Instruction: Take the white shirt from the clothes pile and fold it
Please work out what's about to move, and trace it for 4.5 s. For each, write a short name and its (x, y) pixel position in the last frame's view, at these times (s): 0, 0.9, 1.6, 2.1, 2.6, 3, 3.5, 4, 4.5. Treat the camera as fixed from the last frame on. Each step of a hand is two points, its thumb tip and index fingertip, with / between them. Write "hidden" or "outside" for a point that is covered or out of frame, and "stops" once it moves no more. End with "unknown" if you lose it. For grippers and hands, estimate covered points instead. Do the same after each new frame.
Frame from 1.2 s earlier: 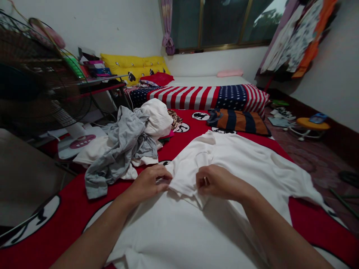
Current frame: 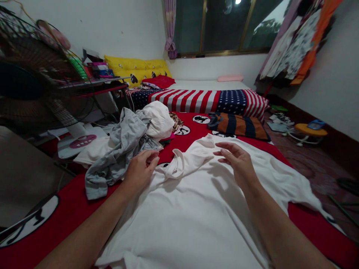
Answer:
white T-shirt with pink print: (210, 203) (201, 193) (193, 182) (193, 183) (196, 189) (193, 195) (193, 197) (218, 208) (224, 208)
left hand: (159, 157)/(160, 153) (161, 139)/(159, 136) (149, 135)/(149, 134) (153, 133)/(153, 131) (165, 128)/(169, 125) (151, 175)/(150, 162) (138, 182)/(138, 184) (164, 219)/(173, 204) (178, 255)/(176, 240)
right hand: (220, 149)/(218, 145) (214, 157)/(216, 156) (200, 129)/(202, 130) (189, 129)/(194, 124) (163, 136)/(164, 136) (168, 130)/(167, 131) (171, 129)/(171, 130) (202, 130)/(203, 130) (213, 151)/(217, 149)

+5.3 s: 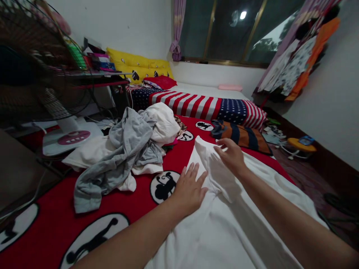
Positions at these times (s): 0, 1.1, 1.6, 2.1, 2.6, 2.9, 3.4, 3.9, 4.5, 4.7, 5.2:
white T-shirt with pink print: (222, 205) (223, 208) (226, 215) (228, 221) (230, 237) (225, 236) (225, 233) (221, 227) (215, 204) (213, 205) (213, 226)
left hand: (207, 189)/(207, 173) (207, 188)/(209, 172) (215, 201)/(220, 188) (214, 200)/(220, 188) (213, 197)/(217, 185) (216, 192)/(218, 184) (237, 177)/(236, 173) (216, 161)/(217, 159) (210, 166)/(218, 161) (206, 162)/(212, 158) (202, 158)/(205, 153)
right hand: (216, 147)/(216, 145) (224, 168)/(221, 164) unknown

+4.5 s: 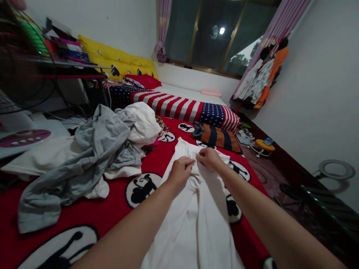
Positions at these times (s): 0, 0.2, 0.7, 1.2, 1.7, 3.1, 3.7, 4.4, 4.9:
white T-shirt with pink print: (194, 202) (192, 203) (191, 223) (190, 237) (188, 234) (199, 165) (199, 177) (194, 225) (191, 220)
left hand: (190, 165)/(197, 160) (186, 162)/(192, 157) (182, 158)/(185, 153) (178, 180)/(186, 176) (212, 186)/(217, 192) (188, 148)/(188, 159) (178, 194)/(182, 177) (144, 256)/(147, 212) (139, 251)/(147, 227)
right hand: (198, 155)/(199, 154) (194, 153)/(192, 152) (221, 198)/(214, 189) (250, 268)/(239, 260) outside (222, 163)/(217, 164) (228, 198)/(222, 181) (177, 195)/(181, 195) unknown

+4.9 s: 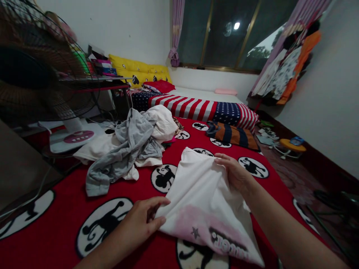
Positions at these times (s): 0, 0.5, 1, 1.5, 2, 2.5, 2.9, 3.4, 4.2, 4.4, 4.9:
white T-shirt with pink print: (206, 203) (210, 202) (212, 199) (214, 202) (210, 202) (206, 202) (205, 199) (208, 196) (208, 197) (205, 196) (205, 195)
left hand: (165, 220)/(169, 206) (228, 179)/(227, 168) (240, 194)/(226, 204) (245, 204)/(238, 191) (222, 189)/(219, 189) (206, 155)/(204, 152) (191, 172)/(192, 171) (192, 152)/(193, 148) (219, 193)/(217, 167) (218, 192)/(215, 168) (186, 160)/(183, 159)

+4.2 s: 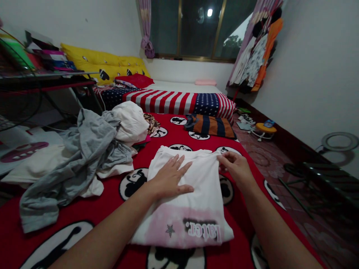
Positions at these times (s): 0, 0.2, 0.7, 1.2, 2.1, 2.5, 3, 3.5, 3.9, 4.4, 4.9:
white T-shirt with pink print: (185, 196) (183, 195) (183, 194) (181, 191) (189, 137) (189, 152) (189, 169) (193, 171) stops
left hand: (195, 190)/(193, 162) (194, 189)/(192, 164) (160, 161)/(158, 159) (152, 153)/(150, 148) (146, 149)/(146, 146) (139, 146)/(144, 146) (164, 169)/(164, 167) (170, 195)/(173, 195) (192, 164)/(188, 150) stops
right hand: (216, 158)/(219, 162) (216, 161)/(217, 160) (189, 177)/(185, 176) (176, 229)/(171, 203) (183, 124)/(181, 123) unknown

